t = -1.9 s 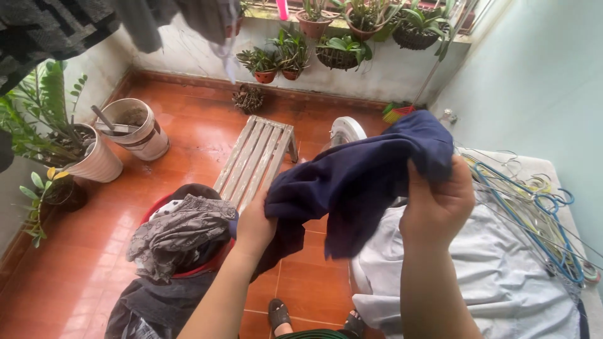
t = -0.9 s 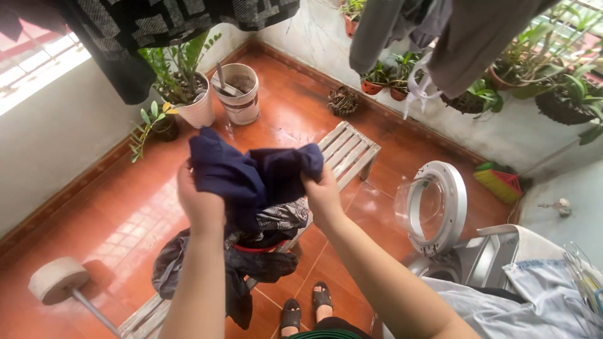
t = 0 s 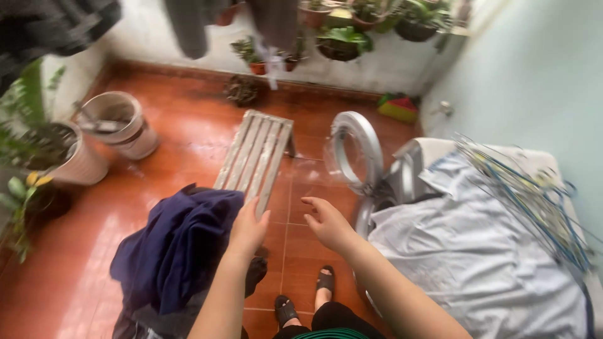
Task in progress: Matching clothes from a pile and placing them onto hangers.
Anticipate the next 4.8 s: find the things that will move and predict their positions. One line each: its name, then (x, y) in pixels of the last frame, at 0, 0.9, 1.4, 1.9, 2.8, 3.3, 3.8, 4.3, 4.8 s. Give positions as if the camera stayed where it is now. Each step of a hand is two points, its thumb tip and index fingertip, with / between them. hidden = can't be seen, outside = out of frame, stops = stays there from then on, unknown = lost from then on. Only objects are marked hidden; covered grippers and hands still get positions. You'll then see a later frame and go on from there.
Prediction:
light grey shirt: (466, 254) (466, 254) (466, 254) outside outside outside (595, 302) (574, 299) (575, 305)
mint green hanger: hidden hidden hidden hidden outside (590, 292) (594, 252) (561, 241) (562, 249)
left hand: (266, 211)/(254, 198) (479, 246)/(480, 231) (517, 258)/(511, 245) (528, 253)/(509, 234) (523, 237)/(507, 213) (508, 252)/(512, 245) (499, 228)/(501, 215) (482, 227)/(485, 215) (485, 232)/(483, 225)
right hand: (306, 217)/(304, 200) (532, 277)/(543, 267) (556, 317)/(576, 318) (557, 322)/(578, 325) outside outside (596, 320)/outside (555, 309)/(566, 307) (545, 319)/(561, 315)

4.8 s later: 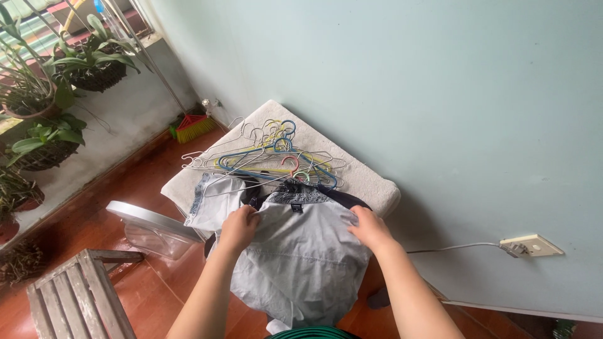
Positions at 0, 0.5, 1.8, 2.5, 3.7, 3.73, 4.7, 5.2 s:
light grey shirt: (297, 256) (296, 252) (291, 253) (287, 253) (231, 307) (225, 312) outside outside
mint green hanger: (301, 181) (302, 172) (322, 184) (301, 161) (295, 153) stops
left hand: (258, 217)/(255, 212) (256, 215)/(258, 206) (231, 198)/(238, 184) (204, 210)/(208, 202) (182, 288)/(176, 271) (173, 293)/(162, 279) outside outside
right hand: (347, 227)/(353, 212) (356, 214)/(360, 211) (368, 179)/(368, 174) (348, 176)/(359, 165) (189, 283)/(175, 272) (182, 287)/(168, 277) outside outside

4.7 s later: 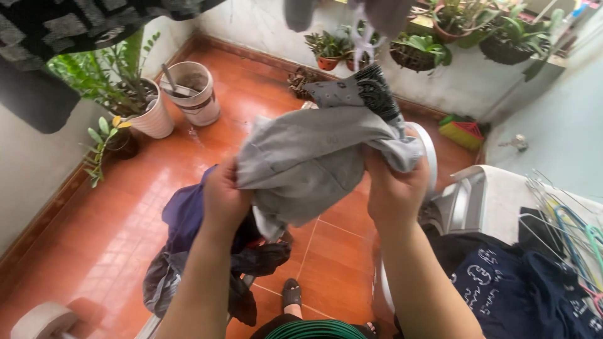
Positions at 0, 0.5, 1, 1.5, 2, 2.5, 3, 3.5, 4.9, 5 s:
light grey shirt: (316, 155) (230, 173) (231, 178) (235, 188) (263, 227) stops
navy shirt with white print: (514, 292) (514, 292) (514, 292) (514, 292) (514, 292) (514, 292) (514, 292) (471, 321) outside outside
left hand: (263, 170)/(265, 161) (214, 196)/(207, 179) (240, 221)/(237, 190) (241, 217)/(239, 202) (250, 214)/(235, 187) (315, 198)/(314, 177) (448, 253)/(457, 232) (509, 266)/(505, 239) (530, 262)/(526, 274) (541, 267)/(536, 278)
right hand: (367, 150)/(380, 137) (277, 175)/(278, 154) (264, 216)/(250, 191) (264, 215)/(249, 196) (266, 205)/(259, 181) (331, 206)/(333, 186) (532, 308)/(556, 300) outside outside outside

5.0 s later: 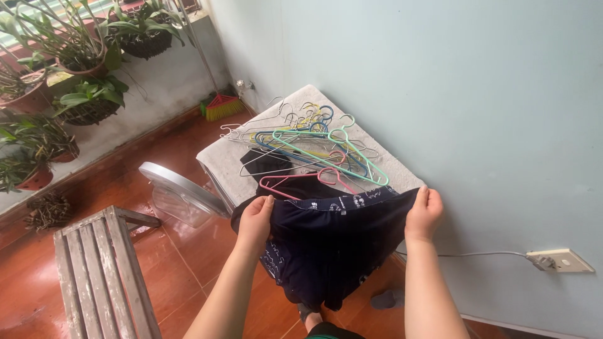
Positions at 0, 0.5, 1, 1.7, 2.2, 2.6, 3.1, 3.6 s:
navy shirt with white print: (330, 243) (332, 252) (312, 267) (248, 296) (127, 322) outside outside outside
pink hanger: (309, 186) (309, 186) (297, 198) (301, 200) (280, 210) stops
left hand: (270, 197)/(277, 205) (293, 221)/(297, 214) (294, 247)/(294, 239) (232, 270)/(232, 264) (77, 336)/(72, 320) outside outside (132, 305)/(124, 291)
right hand: (424, 187)/(419, 193) (371, 193)/(366, 194) (314, 217)/(333, 216) (303, 203)/(310, 190) (186, 305)/(182, 293) outside outside (211, 260)/(210, 240)

